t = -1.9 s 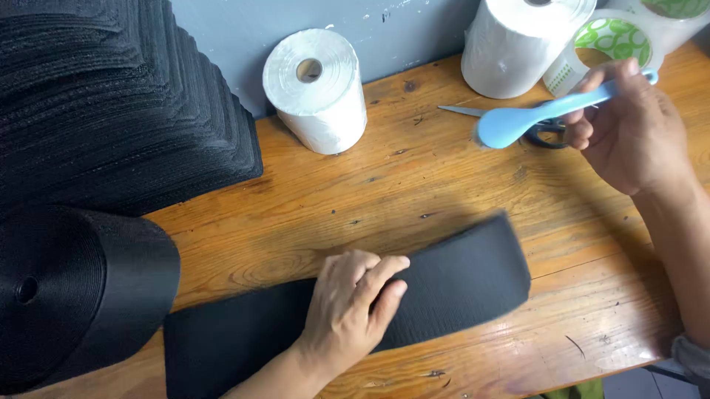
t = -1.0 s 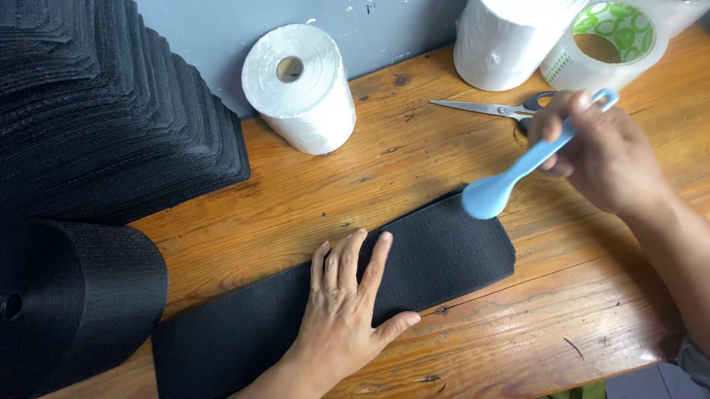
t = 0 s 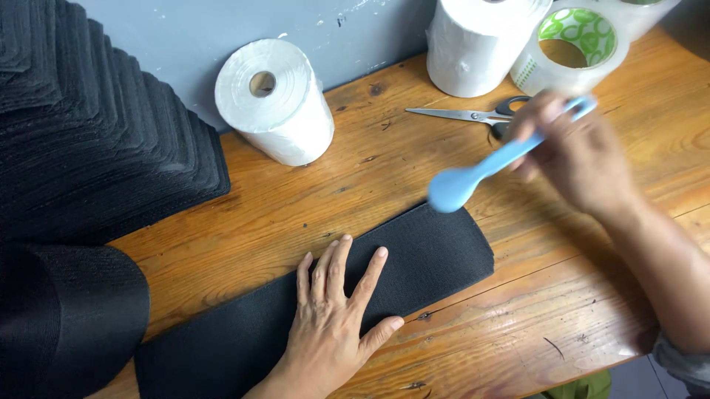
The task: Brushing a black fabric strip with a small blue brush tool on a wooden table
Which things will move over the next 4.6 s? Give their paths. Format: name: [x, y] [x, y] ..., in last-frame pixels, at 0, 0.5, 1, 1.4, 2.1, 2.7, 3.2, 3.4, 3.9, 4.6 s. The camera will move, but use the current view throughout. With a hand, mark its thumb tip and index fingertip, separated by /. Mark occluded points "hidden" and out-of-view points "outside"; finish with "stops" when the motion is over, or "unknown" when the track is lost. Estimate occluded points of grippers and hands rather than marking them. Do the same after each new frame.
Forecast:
small blue brush: [506, 156] [477, 200] [469, 172] [485, 144] [476, 193] [501, 150] [486, 184] [500, 142] [562, 134] [533, 179]
right hand: [543, 104]/[521, 139] [489, 171]/[476, 196] [489, 168]/[472, 176] [508, 145]/[487, 152] [496, 173]/[480, 199] [527, 138]/[505, 156] [512, 162]/[496, 187] [519, 136]/[497, 152] [609, 71]/[584, 123] [480, 192]/[440, 182]

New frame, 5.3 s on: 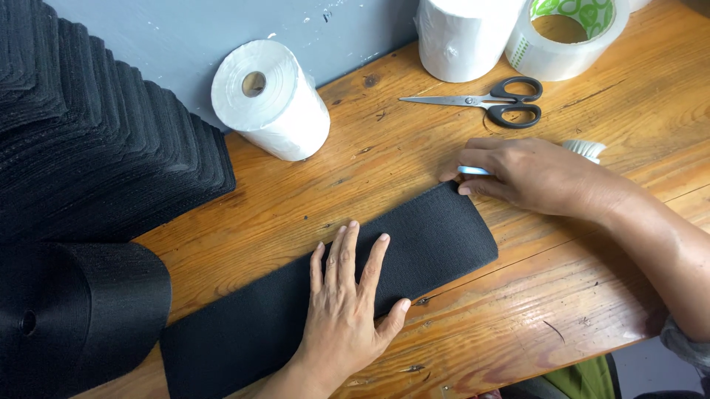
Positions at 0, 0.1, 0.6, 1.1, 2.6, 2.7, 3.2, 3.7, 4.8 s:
small blue brush: [532, 163] [530, 163] [528, 167] [531, 165] [496, 151] [468, 180] [474, 164] [508, 144] [449, 118]
left hand: [407, 300]/[383, 234] [408, 301]/[384, 237] [408, 306]/[385, 240] [409, 305]/[386, 239] [430, 299]/[424, 237] [431, 298]/[425, 237] [431, 299]/[423, 235] stops
right hand: [462, 188]/[458, 185] [459, 188]/[454, 186] [460, 191]/[452, 181] [463, 187]/[449, 181] [501, 128]/[484, 148] [466, 163]/[454, 185] [473, 142]/[461, 168] [506, 114]/[497, 148] [470, 104]/[452, 112]

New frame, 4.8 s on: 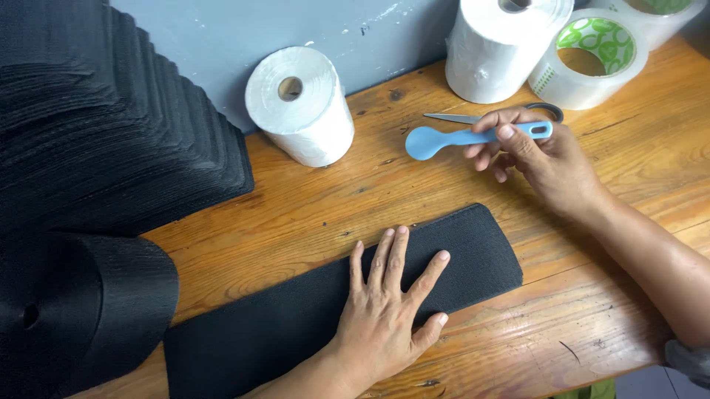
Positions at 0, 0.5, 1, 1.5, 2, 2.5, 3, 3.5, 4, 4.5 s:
small blue brush: [476, 137] [503, 159] [514, 161] [516, 160] [504, 177] [529, 151] [523, 168] [519, 179] [544, 170] [527, 176]
right hand: [499, 126]/[478, 132] [528, 105]/[503, 147] [534, 104]/[512, 156] [538, 105]/[512, 150] [509, 137]/[497, 177] [548, 103]/[524, 148] [536, 114]/[519, 161] [517, 131]/[512, 178] [543, 123]/[541, 166] [546, 118]/[523, 167]

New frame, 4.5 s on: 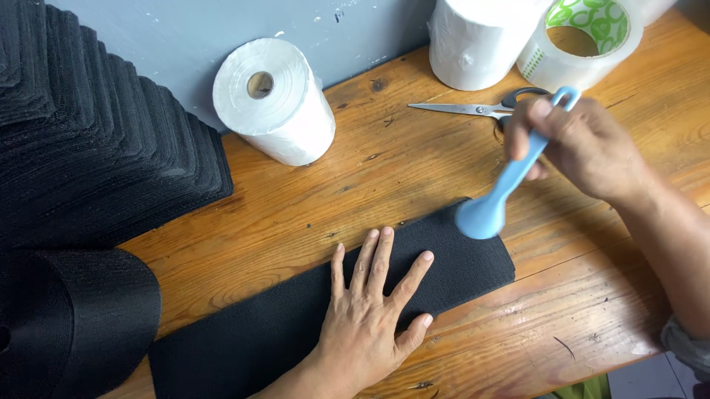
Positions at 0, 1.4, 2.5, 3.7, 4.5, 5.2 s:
small blue brush: [517, 167] [518, 163] [528, 182] [504, 207] [511, 201] [517, 154]
right hand: [535, 106]/[513, 158] [520, 113]/[516, 156] [506, 138]/[519, 179] [489, 166]/[502, 212] [503, 164]/[505, 195] [524, 104]/[514, 141]

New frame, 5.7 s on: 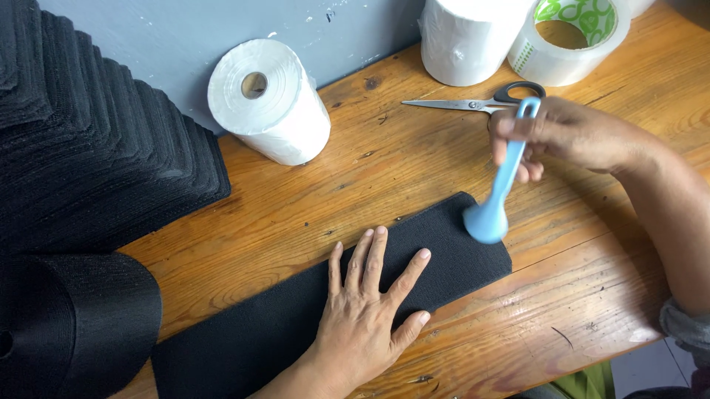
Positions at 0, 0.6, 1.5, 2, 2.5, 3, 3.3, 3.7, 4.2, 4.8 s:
small blue brush: [506, 173] [517, 227] [531, 137] [509, 135] [496, 153] [502, 195] [518, 198] [503, 160] [489, 160] [502, 134]
right hand: [500, 126]/[496, 165] [492, 196]/[507, 228] [533, 89]/[524, 127] [528, 79]/[508, 120] [502, 102]/[491, 141] [489, 153]/[494, 190] [502, 153]/[511, 193] [530, 105]/[506, 143] [521, 127]/[487, 150] [543, 83]/[503, 124]

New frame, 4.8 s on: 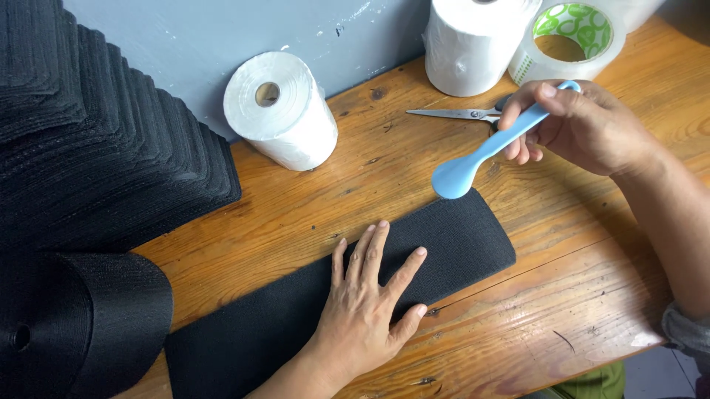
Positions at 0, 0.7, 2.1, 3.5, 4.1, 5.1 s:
small blue brush: [503, 140] [517, 125] [492, 162] [505, 164] [519, 182] [498, 162]
right hand: [541, 91]/[504, 130] [556, 60]/[526, 106] [500, 119]/[495, 148] [505, 118]/[501, 154] [513, 131]/[513, 170] [510, 121]/[496, 153]

